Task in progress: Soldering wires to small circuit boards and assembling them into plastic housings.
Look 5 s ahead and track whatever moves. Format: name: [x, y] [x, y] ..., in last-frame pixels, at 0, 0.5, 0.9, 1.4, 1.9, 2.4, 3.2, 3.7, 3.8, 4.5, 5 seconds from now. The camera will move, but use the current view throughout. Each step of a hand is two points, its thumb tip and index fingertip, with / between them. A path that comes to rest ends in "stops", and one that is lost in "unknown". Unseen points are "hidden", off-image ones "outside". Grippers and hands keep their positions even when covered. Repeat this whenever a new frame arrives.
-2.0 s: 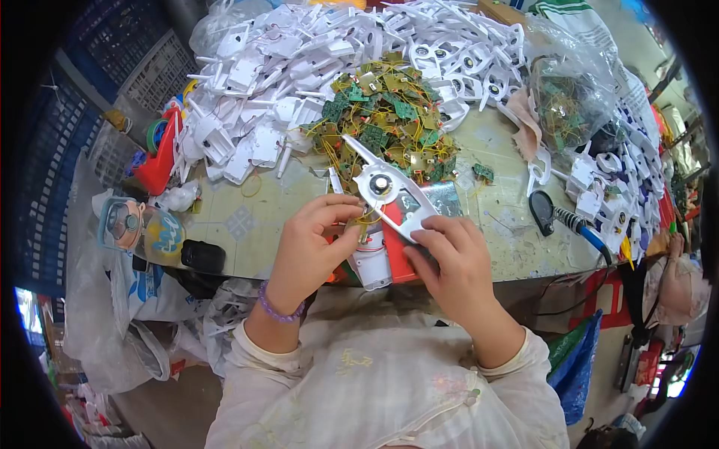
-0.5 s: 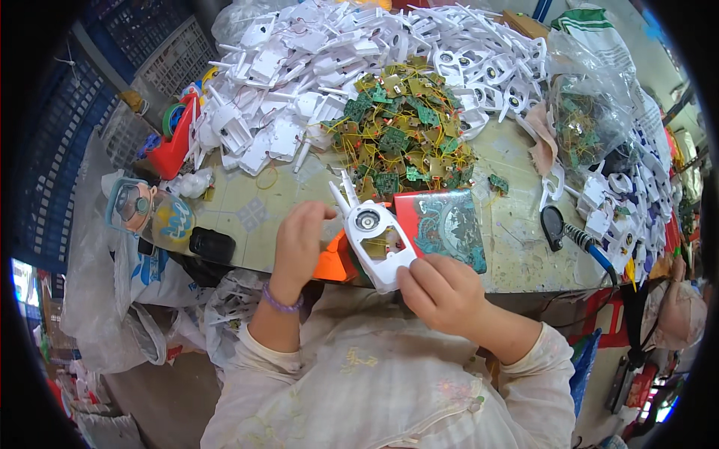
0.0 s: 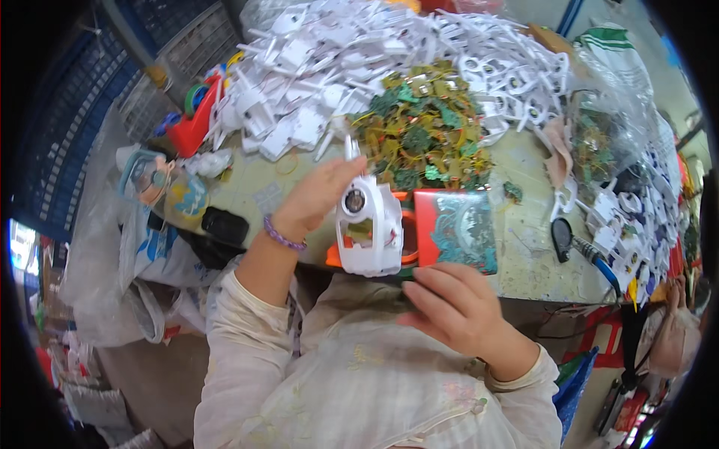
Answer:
white front housing with speaker: [357, 220] [250, 319] hidden hidden hidden hidden hidden hidden hidden hidden hidden
white back housing: [389, 230] [262, 319] hidden hidden hidden hidden hidden hidden hidden hidden hidden
white back housing: hidden hidden hidden hidden [340, 177] [393, 219] [405, 234] [403, 247] [403, 247] [379, 208] [399, 242]
white front housing with speaker: hidden hidden hidden hidden hidden hidden [499, 131] [487, 156] [480, 186] [464, 229] [463, 226]
left hand: [361, 158]/[367, 179] [252, 291]/[253, 294] [219, 254]/[211, 251] [280, 105]/[246, 86] [300, 173]/[330, 144] [374, 237]/[365, 182] [395, 248]/[390, 204] [426, 210]/[412, 147] [419, 240]/[435, 197] [395, 238]/[406, 222] [407, 234]/[406, 225]
right hand: [410, 312]/[417, 285] [467, 300]/[471, 289] [478, 293]/[483, 285] [474, 308]/[480, 302] [432, 262]/[450, 230] [442, 227]/[444, 211] [506, 119]/[510, 123] [539, 164]/[533, 138] [515, 176]/[507, 153] [497, 230]/[496, 215] [477, 287]/[482, 263]

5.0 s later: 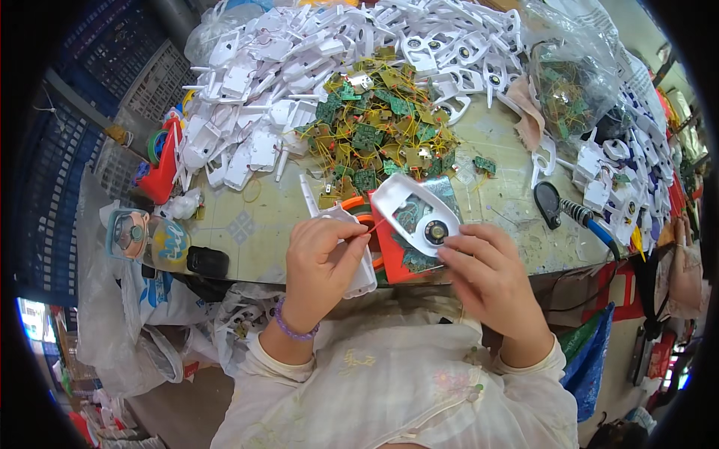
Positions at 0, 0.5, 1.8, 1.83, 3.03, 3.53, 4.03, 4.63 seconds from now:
white back housing: [353, 254] [358, 251] [371, 275] [372, 276] [349, 207] stops
white front housing with speaker: [420, 220] [423, 233] [412, 223] [412, 223] [417, 244] stops
blue-handled soldering iron: [591, 222] [591, 222] [591, 222] [591, 222] [639, 274] [500, 280] [497, 278] [504, 266]
left hand: [364, 241]/[360, 233] [362, 241]/[364, 233] [392, 247]/[392, 237] [393, 245]/[391, 235] [392, 247]/[390, 239] stops
right hand: [451, 279]/[447, 255] [403, 306]/[415, 284] [427, 272]/[436, 247] [429, 276]/[437, 249] [652, 357]/[657, 333] [555, 323]/[545, 293] [552, 314]/[544, 286] [527, 288]/[539, 274]

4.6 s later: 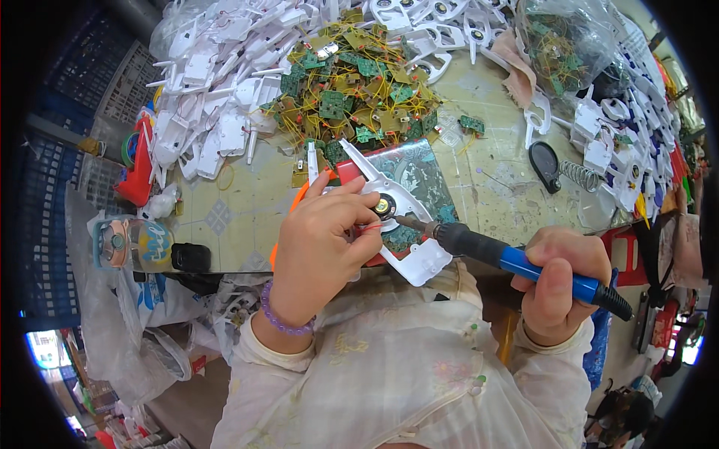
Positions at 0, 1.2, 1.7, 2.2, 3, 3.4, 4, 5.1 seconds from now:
white back housing: [316, 183] [315, 182] [314, 182] [337, 241] [314, 190] stops
blue-handled soldering iron: [494, 253] [492, 254] [515, 250] [530, 225] [465, 214] [514, 262] [494, 266] [561, 255]
left hand: [371, 228]/[368, 219] [373, 229]/[370, 221] [372, 229]/[369, 219] [357, 233]/[352, 219] [381, 223]/[376, 220] [381, 218]/[376, 220] [381, 219]/[377, 223] [382, 223]/[380, 224]
right hand: [525, 273]/[540, 255] [528, 263]/[537, 252] [588, 279]/[570, 250] [590, 250]/[570, 231] [490, 284]/[499, 242] [574, 325]/[562, 287] [551, 327]/[542, 287] [619, 302]/[604, 271]

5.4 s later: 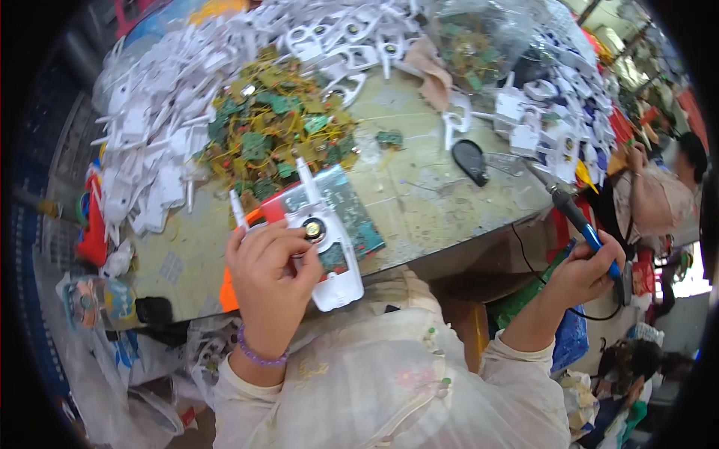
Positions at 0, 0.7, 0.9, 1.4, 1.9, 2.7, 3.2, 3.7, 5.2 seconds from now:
white back housing: [244, 228] [277, 271] [276, 264] [236, 273] [247, 287] [207, 350] [290, 268] [306, 270] [316, 282]
white front housing with speaker: [325, 247] [325, 244] [323, 241] [280, 245] [244, 266] [205, 340] [329, 201] [346, 219] [348, 224]
blue-handled soldering iron: [577, 218] [523, 173] [523, 173] [523, 173] [523, 173] [523, 173] [523, 173] [523, 173] [444, 242]
left hand: [306, 251]/[304, 253] [260, 246]/[259, 227] [241, 226]/[235, 212] [188, 224]/[207, 217] [165, 251]/[196, 229] [145, 332]/[163, 312] [261, 216]/[253, 181] [302, 241]/[293, 217] [331, 227]/[328, 223]
right hand: [614, 242]/[600, 232] [394, 292]/[403, 262] [342, 319]/[347, 281] [321, 308]/[307, 284] [305, 308]/[276, 302] [268, 362]/[234, 338] [367, 220]/[367, 198] [509, 182]/[528, 186] [459, 243]/[463, 234]

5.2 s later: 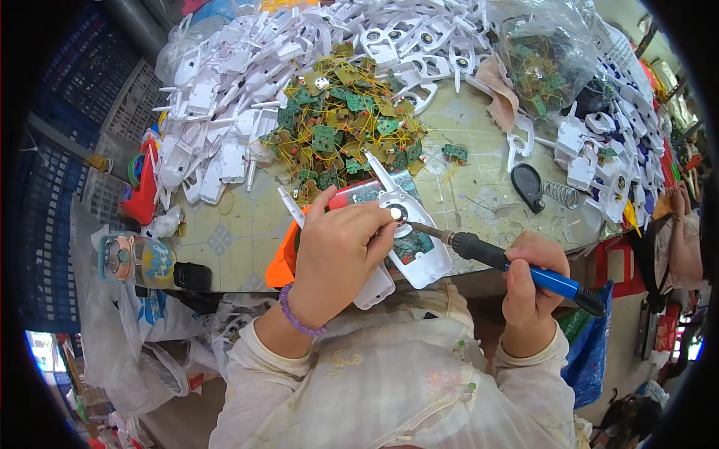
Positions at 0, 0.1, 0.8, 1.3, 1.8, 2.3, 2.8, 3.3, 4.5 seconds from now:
white back housing: [365, 278] [366, 278] [371, 280] [371, 282] [365, 285] [368, 287] [370, 286] [369, 286] [312, 259]
blue-handled soldering iron: [499, 258] [500, 257] [493, 270] [494, 271] [496, 276] [498, 279] [496, 281] [496, 282] [595, 213]
left hand: [389, 228]/[387, 223] [389, 226]/[386, 222] [385, 226]/[386, 222] [388, 228]/[387, 225] [388, 228]/[388, 229] [389, 230]/[387, 232] [392, 230]/[388, 231] [391, 230]/[389, 229] [302, 232]/[304, 226]
right hand: [507, 262]/[513, 254] [509, 257]/[513, 251] [497, 274]/[507, 270] [502, 277]/[511, 271] [500, 282]/[510, 275] [499, 283]/[512, 277] [495, 286]/[508, 280] [496, 285]/[507, 280] [601, 205]/[598, 208]

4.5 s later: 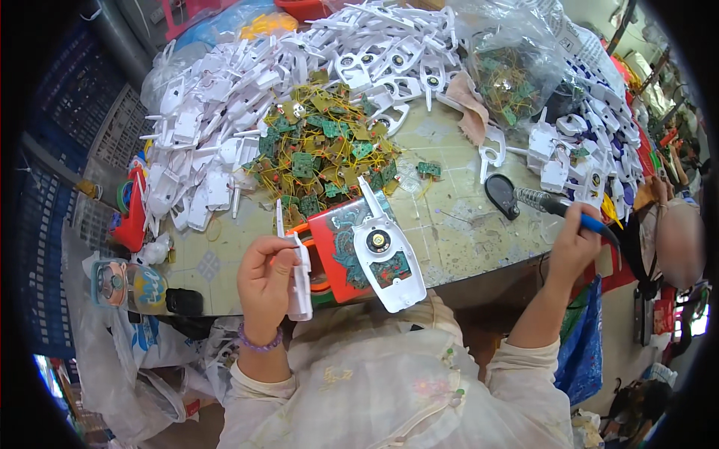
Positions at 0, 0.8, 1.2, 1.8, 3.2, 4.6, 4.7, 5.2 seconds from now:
white back housing: [298, 278] [309, 277] [308, 278] [309, 276] [308, 271] [303, 256] stops
white front housing with speaker: [384, 255] [466, 216] [458, 221] stops
blue-handled soldering iron: [568, 213] [545, 207] stops
small green circuit board with yellow wires: [428, 169] [428, 169] [423, 169] [371, 213] [347, 253] [344, 256] [344, 256] [354, 250]
left hand: [287, 254]/[288, 248] [313, 266]/[310, 255] [317, 263]/[313, 252] [318, 262]/[314, 252] [325, 266]/[325, 255] [336, 287]/[333, 278] [336, 287]/[333, 279] [338, 280]/[335, 273]
right hand: [575, 204]/[573, 208] [467, 250]/[469, 243] [440, 190]/[439, 178] [382, 201]/[374, 194] [367, 269]/[353, 248] [359, 263]/[343, 243] [360, 265]/[344, 243] [433, 235]/[446, 208]

